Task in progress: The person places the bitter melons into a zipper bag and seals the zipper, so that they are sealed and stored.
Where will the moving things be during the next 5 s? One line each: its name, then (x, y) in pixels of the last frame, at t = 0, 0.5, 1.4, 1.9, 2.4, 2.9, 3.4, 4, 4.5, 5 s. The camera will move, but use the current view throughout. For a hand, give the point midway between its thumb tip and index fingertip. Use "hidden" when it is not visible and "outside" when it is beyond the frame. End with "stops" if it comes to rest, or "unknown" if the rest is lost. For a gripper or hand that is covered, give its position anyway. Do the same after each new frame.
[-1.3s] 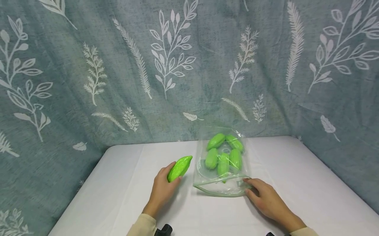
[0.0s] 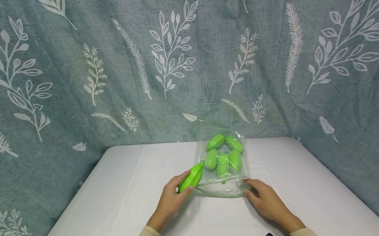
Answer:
green bitter melon: (191, 178) (197, 183) (209, 193) (213, 197) (213, 199) (211, 197) (211, 195) (213, 192) (217, 191) (216, 189)
left hand: (196, 176) (200, 178) (209, 191) (214, 198) (215, 202) (214, 199) (214, 196) (217, 194) (222, 196) (223, 195)

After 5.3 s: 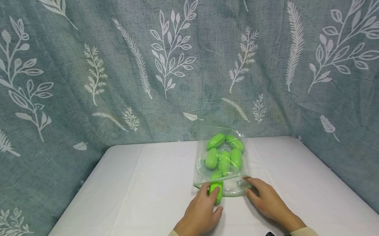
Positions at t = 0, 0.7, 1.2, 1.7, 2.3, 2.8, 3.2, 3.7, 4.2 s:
green bitter melon: (217, 187) (216, 185) (215, 182) (215, 179) (216, 176) (216, 175) (216, 174) (215, 172) (215, 170)
left hand: (223, 194) (225, 202) (227, 205) (225, 201) (226, 198) (226, 198) (226, 195) stops

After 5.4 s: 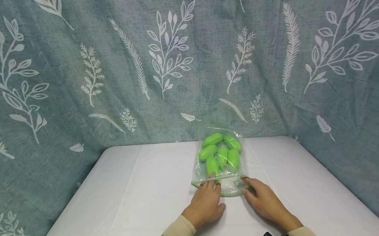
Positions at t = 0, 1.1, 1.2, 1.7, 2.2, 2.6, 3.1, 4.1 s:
left hand: (224, 190) (227, 190) (228, 190) (228, 191) (230, 197) stops
right hand: (244, 181) (244, 181) (244, 181) (244, 181) (246, 181) (252, 184) (253, 180) (255, 178)

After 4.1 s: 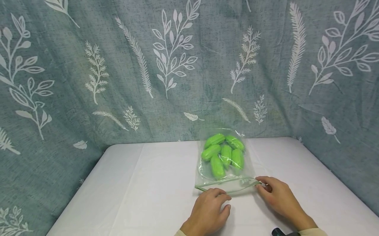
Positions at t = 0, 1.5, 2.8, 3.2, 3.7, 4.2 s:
left hand: (233, 199) (246, 186) (256, 180) (257, 180) stops
right hand: (258, 179) (264, 182) (265, 180) (264, 180) stops

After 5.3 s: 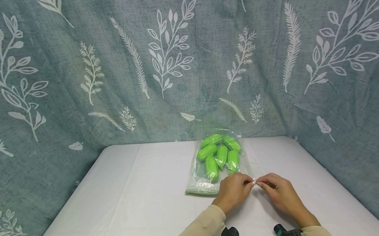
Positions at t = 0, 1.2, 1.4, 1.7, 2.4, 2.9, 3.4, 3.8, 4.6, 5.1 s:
left hand: (255, 180) (247, 180) (246, 181) (245, 181) (246, 181) (245, 181) (242, 181) (238, 181) (233, 180) (231, 179)

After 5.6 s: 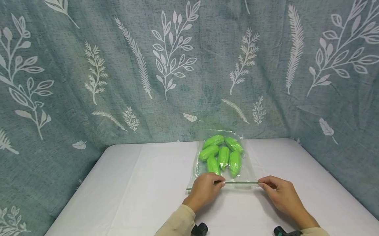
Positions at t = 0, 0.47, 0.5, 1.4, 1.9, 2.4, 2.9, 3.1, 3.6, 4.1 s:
left hand: (228, 179) (226, 179) (226, 179) (222, 180) (219, 179) (214, 179) (211, 179) (209, 180) (208, 180) (206, 181)

